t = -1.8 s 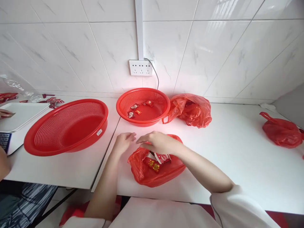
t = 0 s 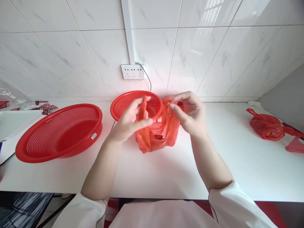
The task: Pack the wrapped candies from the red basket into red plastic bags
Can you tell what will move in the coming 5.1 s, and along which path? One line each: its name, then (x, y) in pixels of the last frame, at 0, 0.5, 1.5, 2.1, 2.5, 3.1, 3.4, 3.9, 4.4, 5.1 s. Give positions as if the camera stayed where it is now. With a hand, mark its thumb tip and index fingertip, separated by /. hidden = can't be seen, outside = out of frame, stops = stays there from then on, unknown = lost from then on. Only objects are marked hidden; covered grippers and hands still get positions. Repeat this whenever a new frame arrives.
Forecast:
red plastic bag with candies: (157, 131) (153, 147) (144, 140) (152, 139) (160, 135) (190, 141) (266, 140) stops
red plastic bag: hidden hidden hidden hidden hidden hidden hidden (195, 103) (186, 109) (142, 153)
red bag stuffed with spare bags: (180, 107) (180, 107) (180, 107) (180, 107) (180, 107) (180, 107) (180, 107) (180, 107) (173, 108) (181, 108)
left hand: (154, 120)/(152, 100) (156, 113)/(159, 122) (150, 132)/(153, 126) (130, 131)/(127, 139) (141, 140)/(139, 140) (139, 144)/(143, 142) (139, 143)/(143, 142) (139, 142)/(142, 142) (144, 132)/(151, 131) (128, 122)/(132, 128)
right hand: (172, 104)/(172, 101) (162, 118)/(157, 113) (156, 123)/(154, 123) (198, 110)/(190, 125) (173, 121)/(174, 117) (192, 140)/(191, 141) (215, 128)/(211, 125) (190, 108)/(191, 110) (190, 111)/(185, 109) (199, 119)/(193, 120)

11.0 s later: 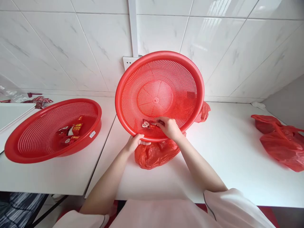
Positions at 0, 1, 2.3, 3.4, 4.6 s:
red plastic basket: (159, 96) (158, 95) (157, 95) (154, 97) (144, 96)
bunch of wrapped candies: (150, 124) (150, 126) (150, 126) (157, 146) (158, 150)
left hand: (145, 135)/(149, 129) (145, 134)/(148, 129) (143, 133)/(145, 128) (143, 132)/(146, 128) (136, 128)/(140, 129)
right hand: (158, 123)/(154, 120) (151, 135)/(147, 125) (153, 135)/(150, 128) (154, 141)/(149, 127) (179, 119)/(174, 107)

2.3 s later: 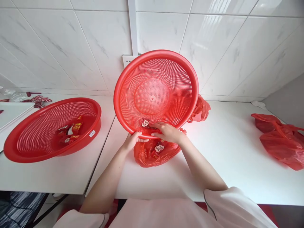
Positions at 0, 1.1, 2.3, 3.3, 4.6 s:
red plastic basket: (156, 94) (153, 96) (143, 95) (190, 61) (25, 169)
red plastic basket with white label: (55, 129) (55, 129) (55, 129) hidden (127, 105)
bunch of wrapped candies: (150, 125) (156, 145) (157, 149) stops
left hand: (143, 132)/(145, 127) (142, 132)/(145, 127) (136, 127)/(140, 128) unknown
right hand: (153, 134)/(149, 127) (153, 140)/(148, 126) (178, 118)/(173, 106) (214, 107)/(232, 97) (82, 152)/(85, 139)

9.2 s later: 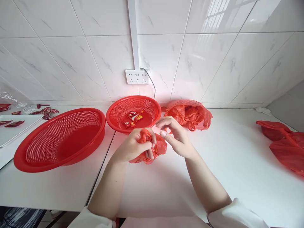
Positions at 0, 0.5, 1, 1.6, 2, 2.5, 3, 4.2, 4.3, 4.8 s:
red plastic bag: (152, 147) (162, 152) (160, 139) (177, 146) (173, 147) (283, 144) stops
red plastic bag: hidden hidden hidden hidden hidden hidden hidden (190, 129) (193, 121) (227, 160)
red bag stuffed with spare bags: (189, 114) (189, 114) (189, 114) (189, 114) (189, 114) (189, 114) (189, 114) (180, 121) (179, 117) (183, 113)
left hand: (152, 145)/(155, 145) (151, 138)/(162, 138) (141, 124)/(140, 130) (149, 139)/(146, 144) (150, 144)/(148, 139) (152, 146)/(149, 140) (150, 146)/(148, 142) (178, 132)/(182, 118) (180, 127)/(177, 116) unknown
right hand: (161, 135)/(157, 129) (159, 130)/(152, 126) (179, 117)/(174, 116) (204, 126)/(198, 123) (178, 148)/(171, 137) (263, 129)/(262, 125) (182, 120)/(178, 120) (190, 121)/(186, 120) (199, 115)/(194, 114) (282, 166)/(239, 154)

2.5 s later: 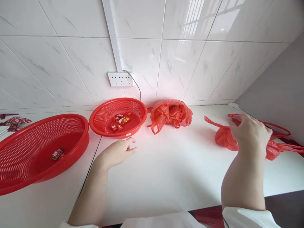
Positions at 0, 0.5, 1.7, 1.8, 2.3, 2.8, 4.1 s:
red plastic bag: hidden hidden (174, 128) (175, 120) (199, 152) (161, 140) (144, 159)
red bag stuffed with spare bags: (171, 114) (171, 114) (163, 121) (163, 118) (164, 114) (166, 107) (166, 107)
left hand: (137, 148)/(135, 143) (136, 149)/(134, 144) (164, 132)/(166, 118) (166, 127)/(162, 116) unknown
right hand: (229, 122)/(229, 119) (166, 120)/(163, 121) (173, 120)/(170, 120) (179, 115)/(175, 113) (235, 151)/(209, 145) (178, 115)/(177, 109) unknown

